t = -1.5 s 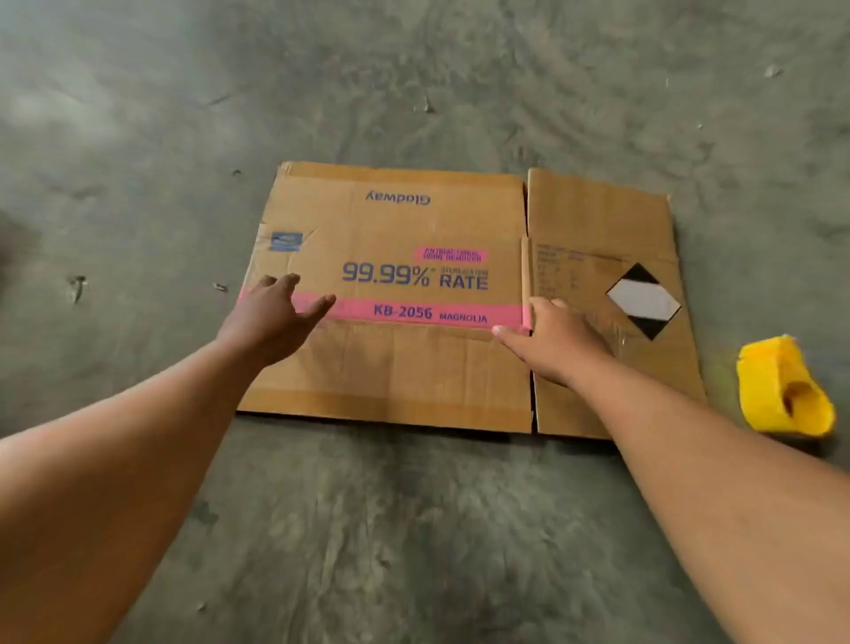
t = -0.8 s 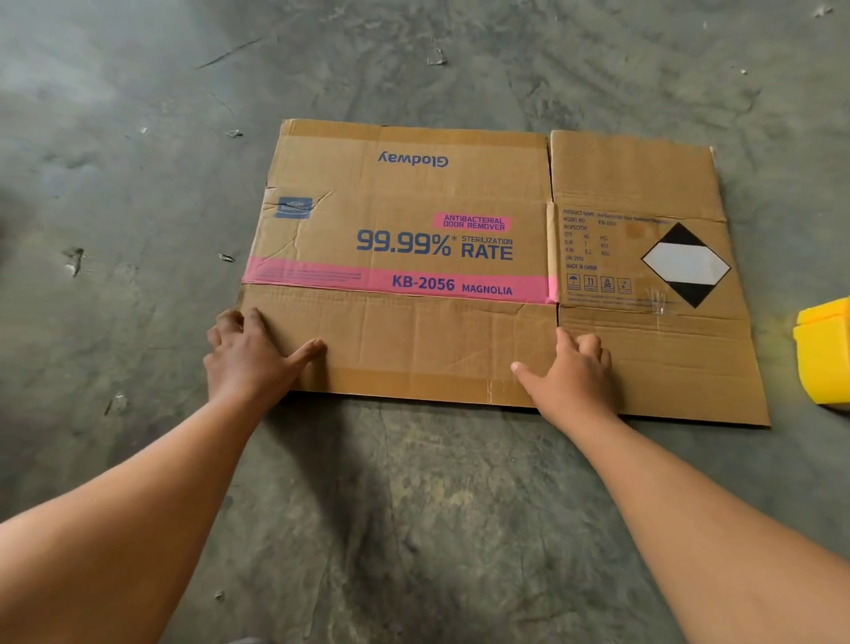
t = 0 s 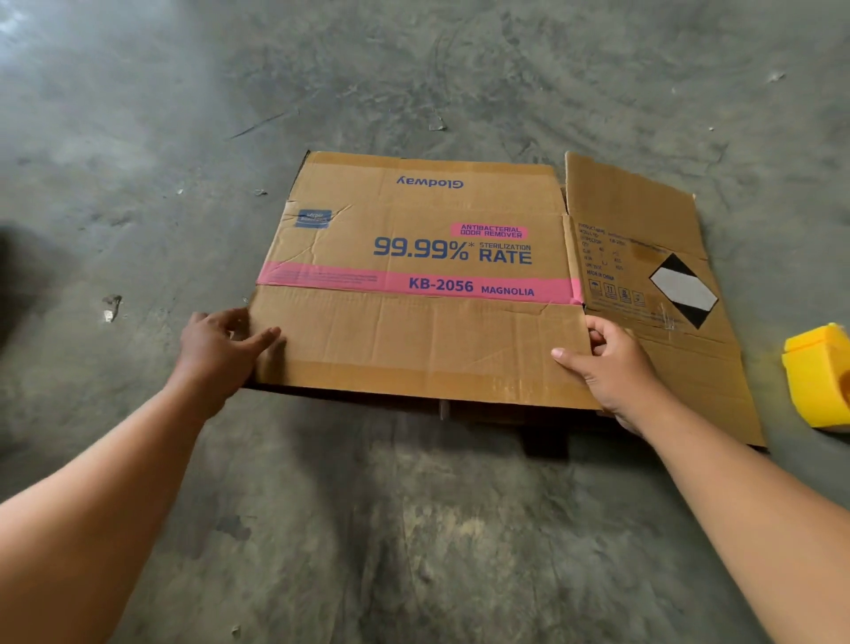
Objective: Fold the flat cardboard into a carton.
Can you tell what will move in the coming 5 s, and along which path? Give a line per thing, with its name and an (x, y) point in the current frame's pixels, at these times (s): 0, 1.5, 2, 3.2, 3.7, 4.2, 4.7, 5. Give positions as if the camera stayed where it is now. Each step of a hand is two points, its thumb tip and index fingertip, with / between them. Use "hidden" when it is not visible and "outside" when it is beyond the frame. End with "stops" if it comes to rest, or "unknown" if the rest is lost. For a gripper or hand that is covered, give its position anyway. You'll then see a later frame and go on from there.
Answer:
brown cardboard carton with pink stripe: (491, 289) (508, 195) (505, 196) (530, 157) (530, 224) (551, 225) (540, 220) (526, 217)
left hand: (283, 328)/(250, 316) (331, 207)/(250, 138) (334, 287)/(320, 259) outside outside outside outside outside
right hand: (547, 351)/(567, 323) (726, 224)/(758, 179) (669, 291)/(680, 290) outside outside outside outside outside

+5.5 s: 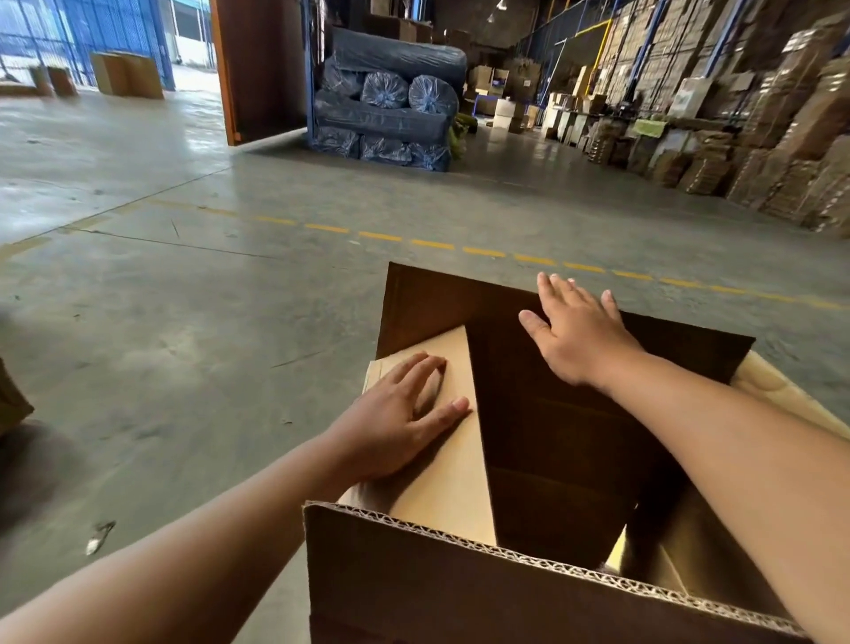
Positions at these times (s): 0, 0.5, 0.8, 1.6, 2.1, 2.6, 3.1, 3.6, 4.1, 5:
brown cardboard carton with pink stripe: (551, 518) (547, 534) (546, 535) (581, 553) (612, 537) (576, 545) (561, 535) (673, 626) (586, 607) (566, 587)
left hand: (469, 402)/(448, 355) (484, 453)/(449, 377) (478, 459)/(442, 380) (570, 349)/(531, 310) (693, 352)/(653, 308) (685, 353)/(653, 307) (696, 376)/(662, 311) (755, 526)/(671, 418) (616, 552)/(582, 436) (545, 511)/(504, 422)
right hand: (526, 309)/(544, 271) (525, 314)/(550, 271) (522, 318)/(550, 272) outside/(831, 409) (777, 429)/(727, 389) (637, 476)/(643, 434) (680, 497)/(677, 454) outside/(797, 462) (686, 494)/(657, 466) (631, 464)/(618, 426)

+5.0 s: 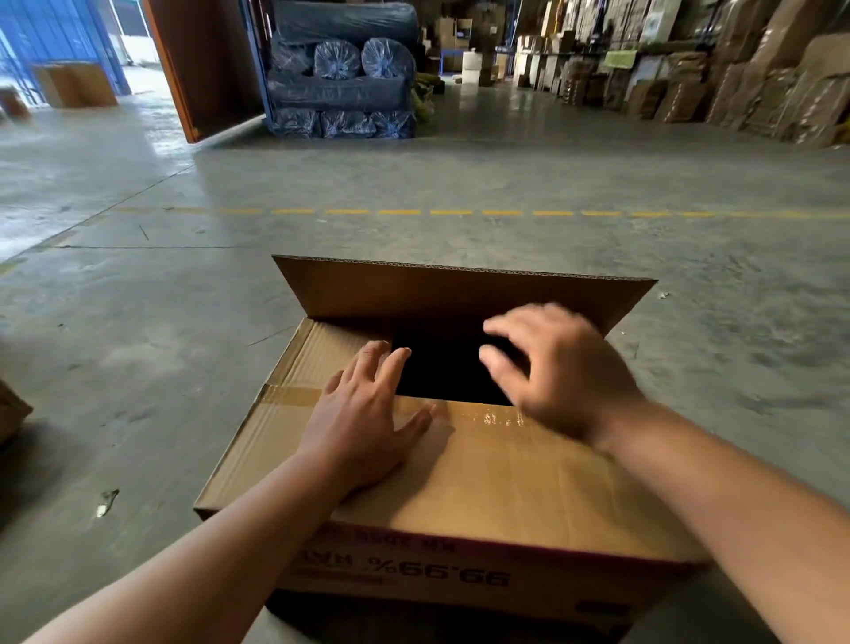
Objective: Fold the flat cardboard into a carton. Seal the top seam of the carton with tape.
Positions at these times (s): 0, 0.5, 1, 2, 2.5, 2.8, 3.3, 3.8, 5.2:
brown cardboard carton with pink stripe: (458, 458) (440, 470) (449, 458) stops
yellow tape dispenser: (798, 587) (798, 587) (798, 587) (798, 587) (775, 551) (763, 538) (782, 391) (457, 331) (338, 355)
left hand: (437, 402)/(406, 339) (431, 394)/(401, 320) (435, 410)/(417, 359) (673, 432)/(630, 376) (682, 435)/(651, 378) (683, 435)/(650, 378) (656, 426)/(618, 372) (383, 366)/(385, 353) (308, 346)/(315, 358)
right hand: (487, 347)/(488, 323) (489, 362)/(512, 330) (524, 417)/(542, 366) (734, 506)/(735, 492) (759, 569)/(782, 532) (781, 560)/(777, 524) (752, 404)/(762, 340) (474, 345)/(464, 276) (371, 361)/(357, 313)

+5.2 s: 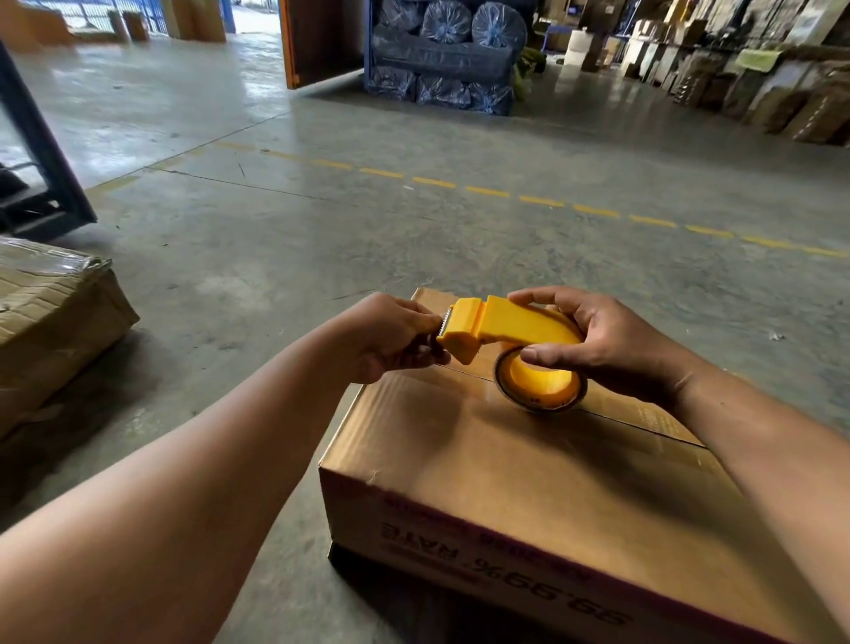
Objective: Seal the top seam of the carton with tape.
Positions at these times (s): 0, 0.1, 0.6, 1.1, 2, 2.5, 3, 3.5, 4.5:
yellow tape dispenser: (521, 345) (514, 343) (509, 347) (523, 350) (502, 357) (501, 357) (517, 362) (562, 384) (718, 415)
left hand: (439, 321)/(442, 335) (432, 318)/(437, 332) (399, 312)/(392, 321) (374, 310)/(368, 321) (381, 352)/(380, 363) (384, 329)/(375, 318) (486, 423)/(446, 312) (497, 438)/(460, 332) (586, 455)/(528, 351)
right hand: (525, 355)/(509, 298) (516, 353)/(502, 297) (507, 358)/(496, 302) (521, 362)/(507, 305) (505, 363)/(488, 311) (498, 363)/(490, 312) (510, 365)/(496, 310) (540, 393)/(515, 324) (679, 417)/(640, 349)

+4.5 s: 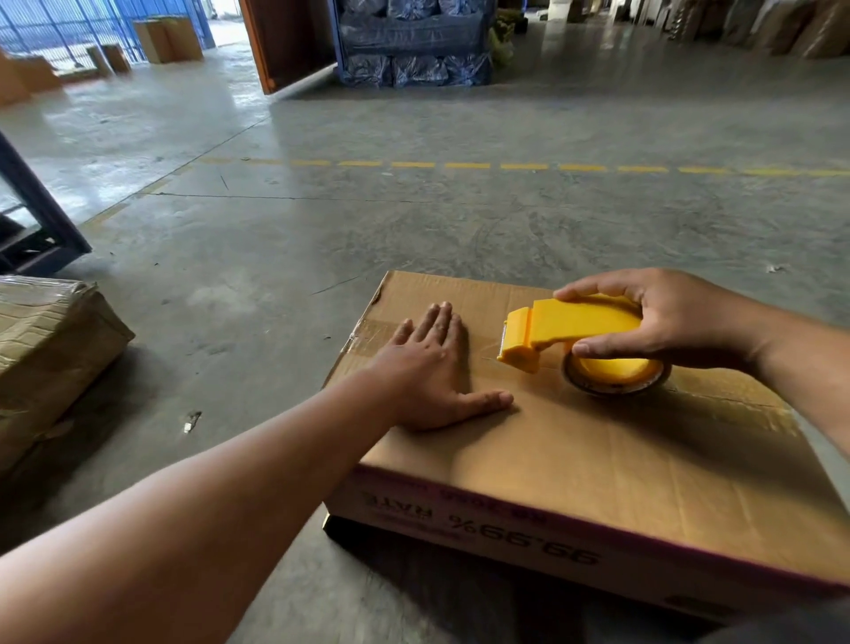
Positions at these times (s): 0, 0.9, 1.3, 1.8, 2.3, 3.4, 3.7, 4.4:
yellow tape dispenser: (586, 337) (712, 357) (724, 361) (684, 361) (742, 371) (780, 374) outside outside
left hand: (508, 399)/(461, 310) (529, 392)/(478, 307) (678, 436)/(605, 330) (630, 418)/(577, 319) (649, 425)/(592, 327) (724, 442)/(650, 333) (704, 434)/(630, 333) (793, 459)/(721, 345)
right hand: (579, 349)/(551, 291) (708, 375)/(672, 308) (716, 373)/(672, 309) (674, 373)/(641, 306) (741, 386)/(692, 314) (776, 391)/(723, 315) outside/(809, 344) outside/(813, 338)

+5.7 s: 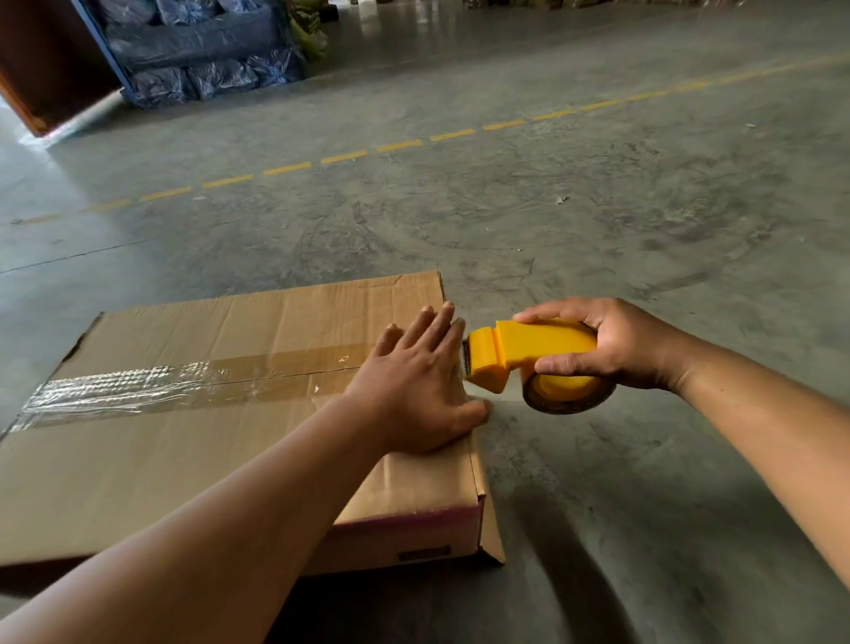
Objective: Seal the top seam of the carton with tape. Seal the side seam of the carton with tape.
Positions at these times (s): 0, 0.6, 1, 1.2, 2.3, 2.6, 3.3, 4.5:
yellow tape dispenser: (541, 359) (542, 360) (537, 438) (552, 401) (498, 231) (401, 248) (375, 283) (370, 307)
left hand: (491, 400)/(464, 306) (484, 393)/(461, 306) (484, 397)/(457, 305) (481, 392)/(468, 323) (434, 225)/(472, 258) (361, 244)/(377, 266) (372, 265)/(385, 282) (396, 277)/(407, 291)
right hand: (542, 367)/(516, 312) (547, 364)/(520, 317) (518, 441)/(504, 411) (537, 399)/(521, 364) (495, 229)/(489, 184) (390, 246)/(401, 199) (347, 280)/(403, 230) (337, 312)/(413, 257)

